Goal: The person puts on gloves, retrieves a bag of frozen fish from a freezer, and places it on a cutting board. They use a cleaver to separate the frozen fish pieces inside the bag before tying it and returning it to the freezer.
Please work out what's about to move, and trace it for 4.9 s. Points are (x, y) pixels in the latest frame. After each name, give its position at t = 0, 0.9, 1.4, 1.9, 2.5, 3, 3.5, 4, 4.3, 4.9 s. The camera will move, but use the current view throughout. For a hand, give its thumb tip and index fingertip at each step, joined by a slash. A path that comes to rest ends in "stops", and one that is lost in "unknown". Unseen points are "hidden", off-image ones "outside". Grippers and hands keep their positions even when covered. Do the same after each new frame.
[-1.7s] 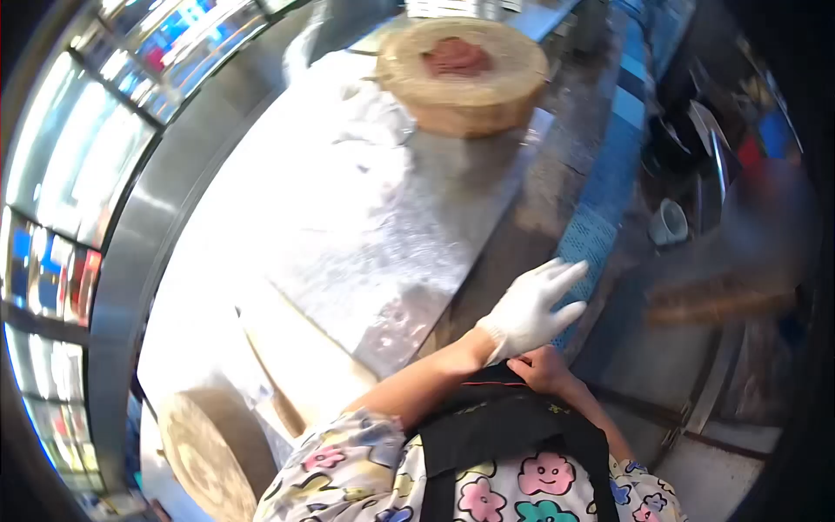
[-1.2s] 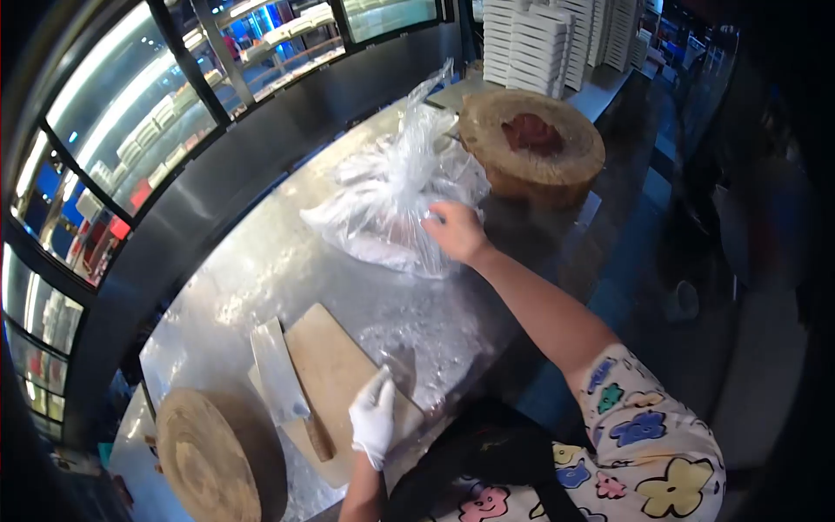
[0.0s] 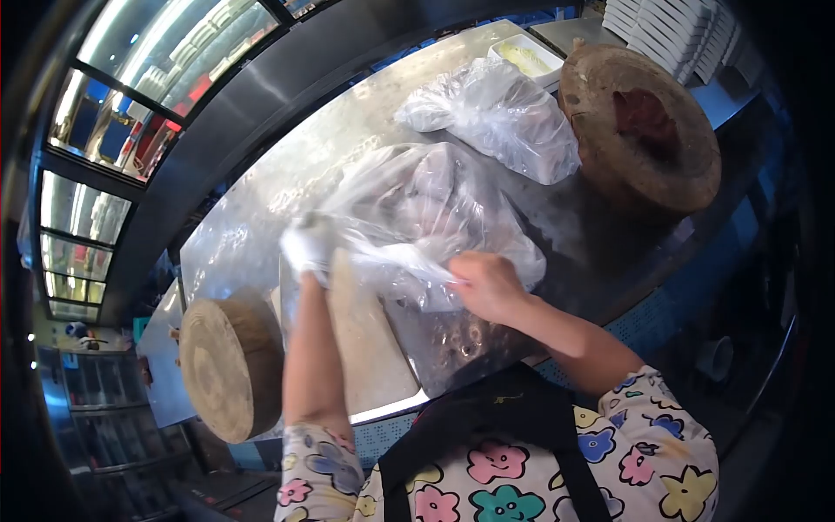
large clear plastic bag of fish: (433, 224) (395, 272) (431, 270) (405, 290) (387, 267) (402, 277) stops
cleaver with wooden handle: (301, 326) (301, 326) (301, 326) (301, 326) (301, 326) (301, 326) (275, 352) (229, 356) (375, 294) (350, 318)
frozen fish steak: hidden hidden (365, 303) (365, 303) (365, 303) (365, 303) (365, 303) (365, 303) (364, 304) (344, 314)
left hand: (321, 224)/(321, 221) (331, 298)/(336, 283) (321, 318)/(329, 287) (273, 329)/(277, 312) (279, 189)/(299, 201) (241, 372)/(246, 365) (293, 412)/(287, 406) (360, 398)/(366, 394) (344, 319)/(348, 301) (347, 340)/(318, 307)
right hand: (453, 281)/(457, 278) (346, 339)/(343, 329) (588, 286)/(589, 271) (433, 432)/(417, 408) (389, 204)/(399, 184) (289, 395)/(303, 396) (268, 370)/(278, 365) (282, 404)/(287, 401) (403, 384)/(410, 387) (382, 372)/(393, 371)

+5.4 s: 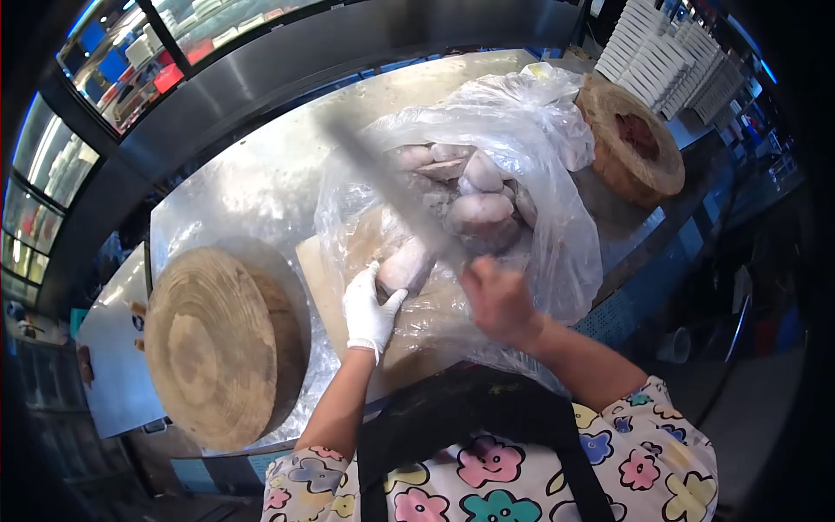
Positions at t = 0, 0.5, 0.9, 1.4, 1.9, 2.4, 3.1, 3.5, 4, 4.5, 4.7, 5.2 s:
cleaver with wooden handle: (398, 196) (455, 262) (560, 256) (554, 249) (449, 258) (373, 100) (473, 189) (505, 222) (552, 225) (424, 272) (418, 270) (387, 271)
frozen fish steak: (407, 266) (414, 264) (418, 220) hidden hidden hidden hidden hidden hidden hidden hidden hidden
thick pink frozen fish steak: (481, 215) (481, 215) (505, 215) (455, 210) (401, 275) (401, 281) (407, 287) (439, 234) hidden hidden hidden hidden
small grey frozen fish piece: hidden hidden hidden hidden hidden hidden (511, 285) (511, 285) (512, 286) (390, 283) (389, 289) (387, 294)
left hand: (401, 294)/(374, 265) (417, 294)/(391, 240) (484, 230)/(503, 196) (472, 228)/(461, 216) (408, 281)/(380, 262) (406, 313)/(382, 304) (426, 307)/(407, 296) (454, 250)/(453, 232) (490, 300)/(501, 272) (396, 294)/(377, 274) (389, 297)/(369, 281) (390, 299)/(372, 292)
right hand: (462, 281)/(469, 276) (509, 314)/(514, 313) (581, 314)/(589, 322) (588, 318)/(594, 327) (499, 300)/(505, 301) (478, 236)/(496, 237) (452, 318)/(449, 317) (549, 292)/(554, 294) (581, 297)/(586, 302) (479, 321)/(487, 319) (473, 318)/(482, 314) (450, 318)/(450, 313)

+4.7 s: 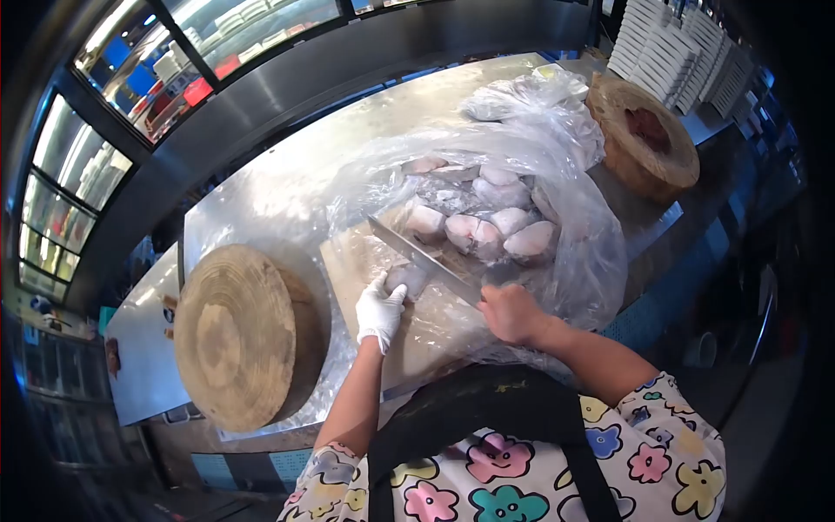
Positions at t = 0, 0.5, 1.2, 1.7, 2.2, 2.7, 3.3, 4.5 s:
cleaver with wooden handle: (431, 264) (400, 264) (404, 272) (579, 236) (607, 236) (471, 284) (430, 161) (409, 254)
oval frozen fish steak: hidden hidden hidden hidden (558, 251) (393, 276) (411, 273) (414, 274)
left hand: (404, 289)/(387, 275) (405, 291)/(389, 285) (446, 299)/(420, 278) (533, 255)/(548, 216) (565, 278)/(566, 229) (384, 280)/(401, 268) (413, 290)/(398, 281) (414, 308)/(386, 284)
right hand: (479, 306)/(489, 303) (457, 306)/(458, 303) (461, 318)/(461, 310) (586, 305)/(595, 310) (611, 305)/(616, 312) (516, 328)/(528, 327) (491, 244)/(503, 244) (461, 293)/(463, 285)

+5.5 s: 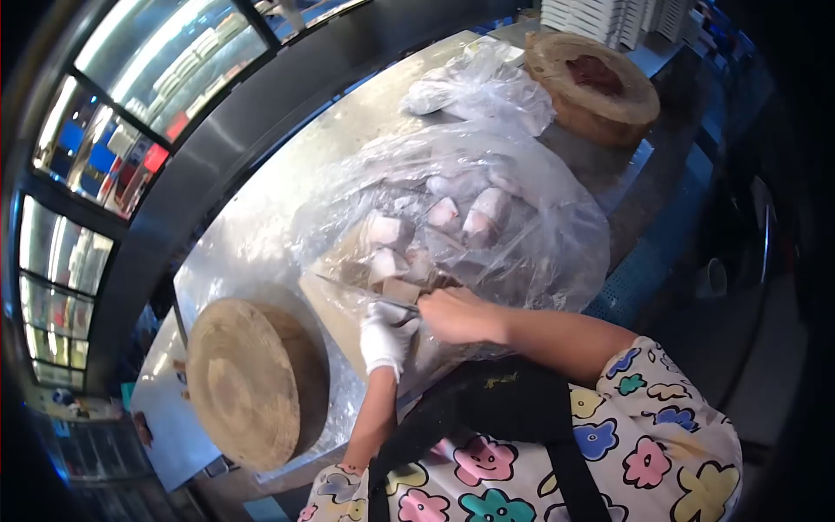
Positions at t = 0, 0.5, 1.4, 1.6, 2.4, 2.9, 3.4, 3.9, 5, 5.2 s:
cleaver with wooden handle: (372, 295) (551, 240) (425, 287) (441, 239) (314, 127) (393, 258) (435, 121) (444, 270) (381, 273) (379, 278)
grey frozen fish piece: hidden hidden (365, 190) (345, 229) (393, 276) (399, 281) hidden hidden hidden hidden
left hand: (415, 324)/(395, 315) (496, 255)/(471, 199) (368, 209)/(365, 192) (356, 251)/(357, 232) (395, 302)/(365, 288) (408, 298)/(376, 274) (380, 152)/(388, 148) (366, 165)/(366, 153) (386, 305)/(377, 306) (387, 302)/(377, 303)
right hand: (436, 321)/(437, 316) (569, 300)/(579, 303) (481, 312)/(480, 311) (480, 274)/(485, 268) (351, 216)/(372, 204) (458, 281)/(460, 277) (489, 163)/(499, 160) (500, 295)/(507, 290) (445, 301)/(444, 295) (448, 304)/(447, 299)

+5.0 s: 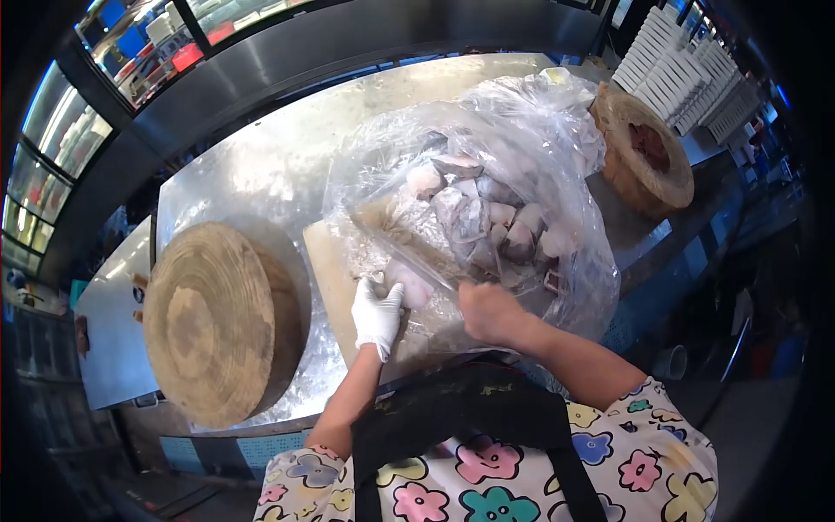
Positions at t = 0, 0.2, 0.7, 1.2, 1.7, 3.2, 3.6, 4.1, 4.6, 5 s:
cleaver with wooden handle: (411, 254) (406, 259) (402, 254) (404, 255) (526, 160) (399, 259) (442, 250) (521, 139) (517, 141) (473, 255)
pale frozen fish steak: hidden hidden hidden hidden hidden (406, 287) (429, 265) hidden hidden hidden
pale frozen fish steak: hidden hidden hidden hidden hidden hidden hidden hidden (450, 123) (386, 166)
left hand: (397, 287)/(385, 285) (398, 284)/(387, 282) (428, 297)/(387, 268) (437, 290)/(400, 253) (454, 172)/(466, 158) (409, 309)/(383, 291) (417, 289)/(399, 266) (442, 138)/(449, 118) (448, 131)/(450, 115) (392, 173)/(392, 167)
right hand: (468, 303)/(468, 297) (470, 308)/(468, 302) (466, 306)/(466, 298) (460, 298)/(463, 293) (554, 212)/(561, 213) (467, 306)/(468, 298) (498, 304)/(505, 299) (550, 189)/(554, 194) (549, 192)/(558, 196) (523, 308)/(532, 307)

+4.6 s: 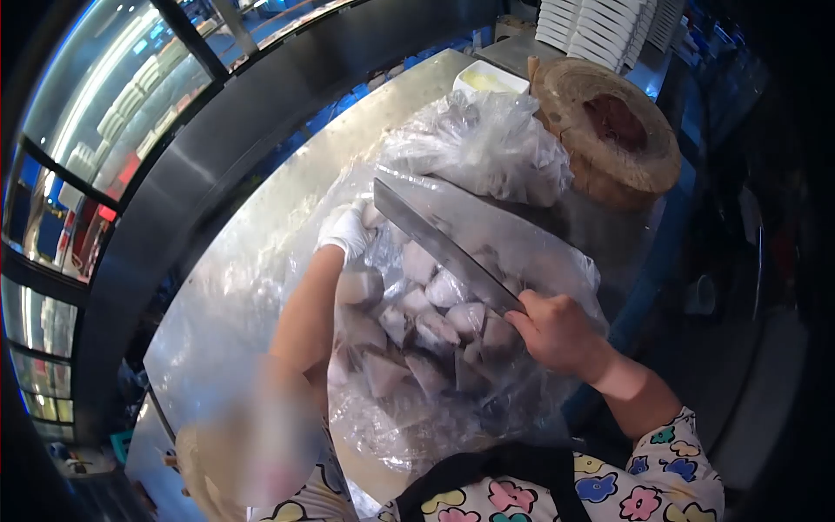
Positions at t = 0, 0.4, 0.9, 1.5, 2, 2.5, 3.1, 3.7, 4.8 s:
cleaver with wooden handle: (450, 251) (443, 410) (420, 398) (284, 471) (368, 438) (370, 437) (395, 409) (584, 300) (420, 436)
pale frozen fish steak: (369, 215) (310, 350) (351, 424) (406, 431) (398, 431) (400, 428) (420, 430) hidden hidden
left hand: (371, 228)/(366, 204) (319, 363)/(318, 341) (354, 427)/(353, 414) (411, 453)/(383, 446) (409, 449)/(377, 446) (416, 446)/(379, 438) (442, 437)/(409, 411) (417, 246)/(416, 225) (401, 446)/(359, 431)
right hand: (512, 313)/(526, 310) (513, 447)/(523, 438) (475, 429)/(489, 420) (410, 511)/(433, 504) (441, 454)/(450, 445) (454, 452)/(449, 443) (472, 443)/(485, 433) (582, 348)/(594, 353) (484, 457)/(495, 447)

